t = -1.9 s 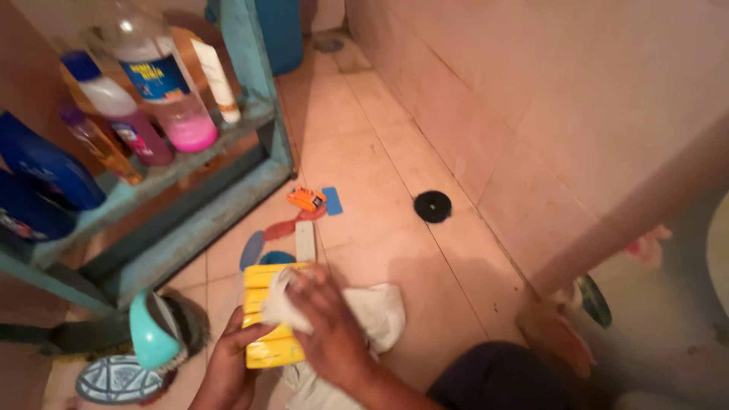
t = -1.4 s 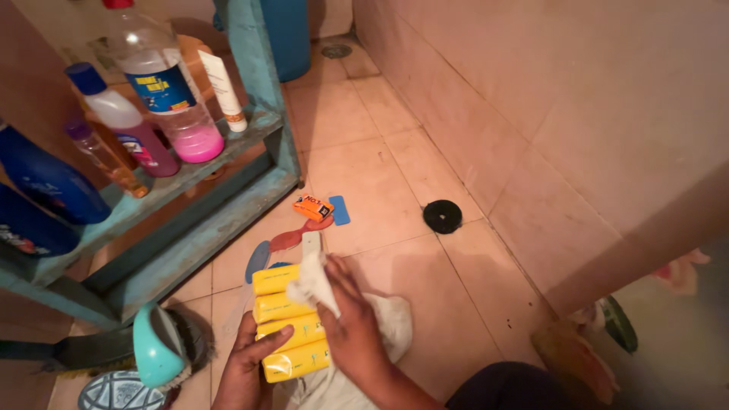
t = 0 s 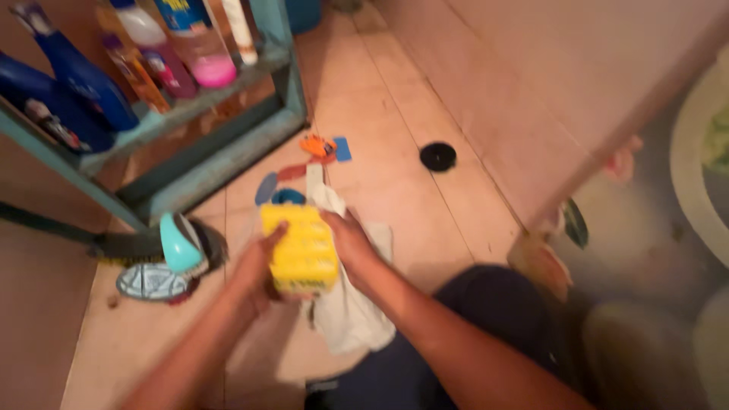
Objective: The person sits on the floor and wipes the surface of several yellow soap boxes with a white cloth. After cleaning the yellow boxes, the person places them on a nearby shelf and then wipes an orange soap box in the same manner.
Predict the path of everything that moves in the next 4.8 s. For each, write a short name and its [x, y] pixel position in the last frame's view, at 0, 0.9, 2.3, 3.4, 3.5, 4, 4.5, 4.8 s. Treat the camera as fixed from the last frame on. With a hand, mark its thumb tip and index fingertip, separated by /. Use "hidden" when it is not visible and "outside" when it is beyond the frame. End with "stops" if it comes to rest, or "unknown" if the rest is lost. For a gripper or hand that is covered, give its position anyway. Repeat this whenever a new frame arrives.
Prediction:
yellow soap multipack: [300, 251] [312, 229] [306, 239] [276, 240] [283, 243] [289, 252] [315, 259] [292, 245]
white cloth: [347, 287] [349, 286] [344, 281] [325, 280] [327, 281] [321, 281] [351, 288] [340, 285]
left hand: [288, 225]/[309, 237] [309, 198]/[324, 212] [301, 218]/[281, 227] [261, 226]/[268, 240] [268, 226]/[272, 238] [275, 233]/[276, 246] [302, 238]/[301, 244] [272, 228]/[278, 239]
right hand: [324, 211]/[311, 209] [343, 202]/[333, 191] [326, 223]/[321, 195] [297, 270]/[280, 243] [301, 263]/[287, 235] [302, 251]/[300, 222] [336, 215]/[336, 205] [325, 222]/[315, 220]

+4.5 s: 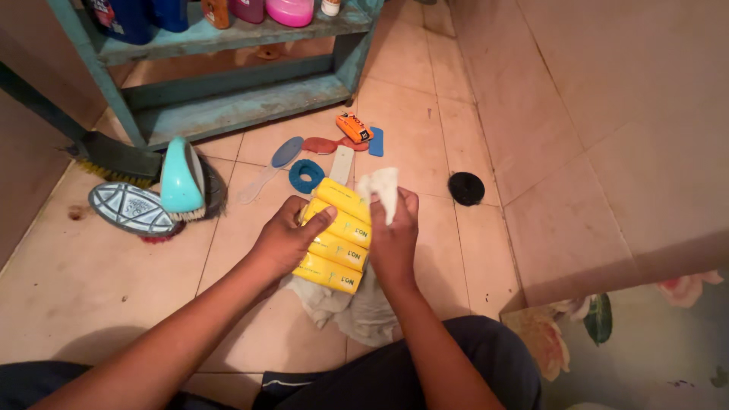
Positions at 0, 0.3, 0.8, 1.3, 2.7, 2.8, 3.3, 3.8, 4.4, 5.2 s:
yellow soap multipack: [334, 236] [314, 211] [322, 221] [285, 199] [283, 184] [295, 204] [319, 241] [264, 178] [326, 236] [278, 196]
white cloth: [360, 279] [347, 270] [362, 269] [360, 252] [358, 231] [368, 233] [366, 258] [340, 228] [361, 262] [320, 274]
left hand: [331, 209]/[322, 214] [302, 186]/[299, 198] [309, 196]/[314, 204] [272, 177]/[282, 180] [258, 180]/[275, 187] [276, 189]/[286, 195] [321, 213]/[309, 203] [242, 167]/[267, 175] [334, 215]/[320, 204] [256, 174]/[279, 177]
right hand: [374, 199]/[375, 189] [358, 201]/[343, 194] [369, 201]/[351, 192] [327, 217]/[324, 192] [303, 252]/[289, 209] [315, 237]/[312, 194] [347, 203]/[355, 181] [284, 264]/[269, 221] [364, 199]/[371, 175] [337, 204]/[319, 194]

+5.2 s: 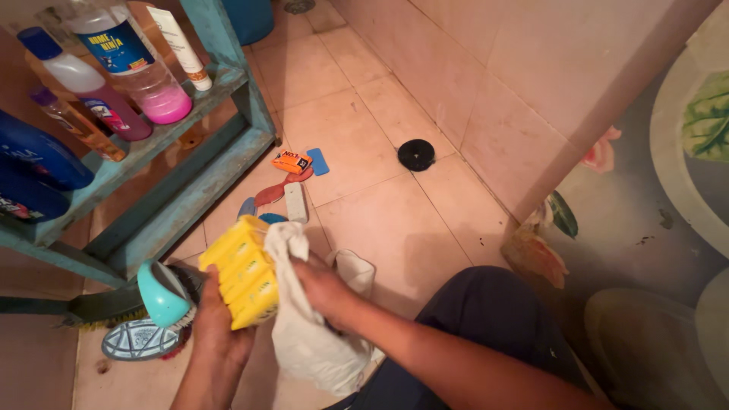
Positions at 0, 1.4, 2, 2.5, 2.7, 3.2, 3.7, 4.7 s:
yellow soap multipack: [244, 273] [258, 260] [238, 288] [274, 292] [277, 297] [232, 281] [279, 307] [253, 259]
white cloth: [313, 319] [322, 316] [319, 311] [332, 321] [332, 326] [312, 313] [319, 333] [320, 340]
left hand: [212, 268]/[237, 256] [208, 251]/[230, 245] [214, 260]/[235, 251] [243, 259]/[277, 255] [244, 261]/[274, 257] [213, 265]/[248, 255] [265, 265]/[279, 251] [207, 257]/[220, 247]
right hand: [294, 252]/[278, 251] [299, 249]/[273, 258] [255, 291]/[251, 260] [288, 241]/[270, 242] [281, 257]/[271, 248] [250, 341]/[226, 309] [289, 252]/[279, 225] [265, 280]/[273, 235]

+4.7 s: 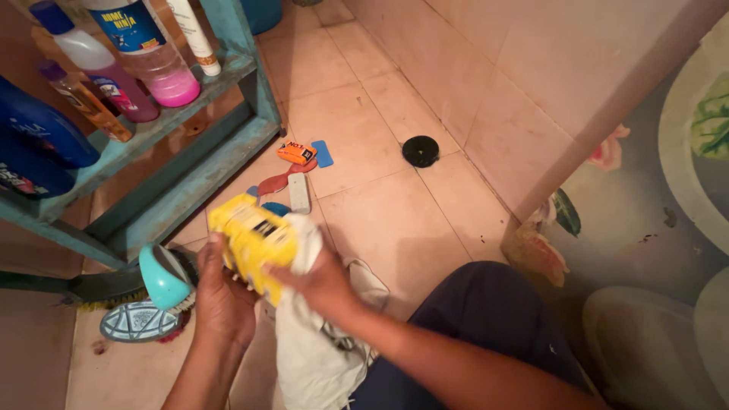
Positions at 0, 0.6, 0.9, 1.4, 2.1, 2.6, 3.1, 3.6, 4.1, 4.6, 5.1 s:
yellow soap multipack: [255, 246] [204, 252] [276, 277] [214, 250] [266, 292] [236, 279] [267, 294] [218, 264] [212, 266] [266, 267] [208, 265]
white cloth: [319, 328] [320, 330] [319, 300] [297, 283] [331, 308] [313, 297] [331, 310] [309, 300] [297, 314] [308, 324] [303, 319]
left hand: [209, 242]/[222, 234] [169, 247]/[187, 224] [260, 251]/[270, 236] [194, 254]/[224, 240] [248, 256]/[264, 250] [218, 251]/[246, 238] [248, 253]/[267, 247] [195, 247]/[223, 234] [166, 236]/[212, 218] [260, 256]/[262, 231] [181, 255]/[218, 245]
right hand: [267, 266]/[276, 223] [273, 276]/[274, 266] [298, 255]/[298, 206] [243, 337]/[224, 287] [269, 275]/[275, 227] [264, 297]/[251, 253] [269, 271]/[274, 225] [262, 327]/[235, 264] [241, 317]/[246, 243] [260, 266]/[267, 214] [245, 342]/[214, 296]

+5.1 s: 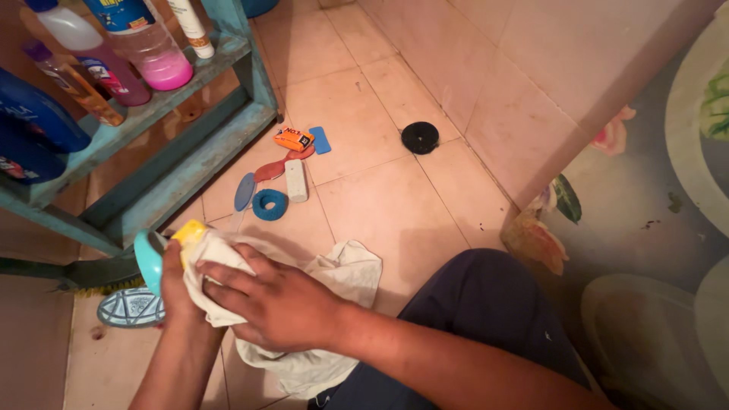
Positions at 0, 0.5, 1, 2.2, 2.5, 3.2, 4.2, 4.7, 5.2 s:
yellow soap multipack: [203, 251] [244, 258] [264, 251] [277, 247] [281, 245] [253, 235] [243, 271] [259, 265] [243, 243]
white cloth: [298, 305] [316, 312] [324, 297] [320, 298] [311, 297] [312, 308] [300, 288] [311, 303] [312, 300]
left hand: [174, 240]/[212, 231] [221, 228]/[224, 208] [291, 266]/[248, 209] [275, 251]/[263, 215] [286, 260]/[262, 212] [207, 229]/[217, 198] [231, 227]/[260, 221] [239, 235]/[266, 225] [233, 230]/[241, 228]
right hand: [239, 327]/[207, 281] [279, 233]/[263, 236] [272, 250]/[267, 214] [263, 268]/[252, 224] [295, 213]/[281, 206] [294, 220]/[271, 226] [249, 276]/[242, 217] [267, 235]/[275, 199] [266, 246]/[276, 193]

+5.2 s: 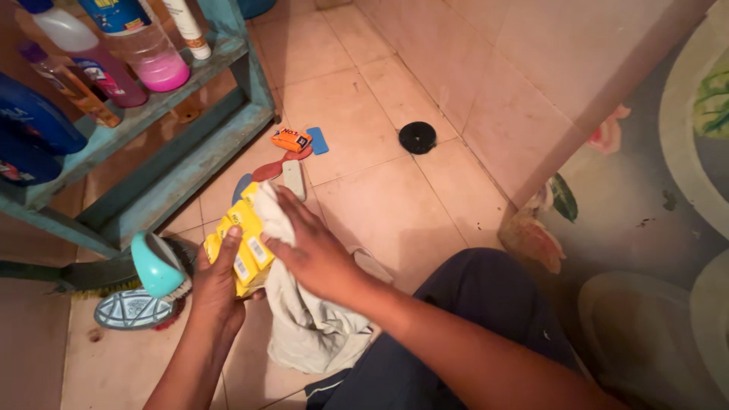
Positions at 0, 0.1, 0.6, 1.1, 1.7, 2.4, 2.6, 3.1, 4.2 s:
yellow soap multipack: [243, 243] [245, 244] [259, 243] [230, 262] [263, 251] [253, 264] [247, 262] [264, 273] [258, 274]
white cloth: [312, 298] [310, 294] [306, 288] [313, 304] [314, 314] [322, 299] [324, 302] [323, 307] [312, 309]
left hand: [232, 229]/[240, 227] [237, 232]/[240, 229] [215, 228]/[260, 223] [187, 237]/[250, 225] [257, 231]/[269, 223] [222, 246]/[256, 233] [221, 244]/[250, 228] [249, 245]/[268, 238] [245, 240]/[256, 220]
right hand: [265, 245]/[274, 192] [273, 228]/[276, 194] [303, 197]/[269, 202] [260, 243]/[258, 216] [293, 230]/[268, 236] [291, 213]/[279, 221] [293, 216]/[279, 226] [279, 235]/[267, 220] [256, 251]/[245, 210]

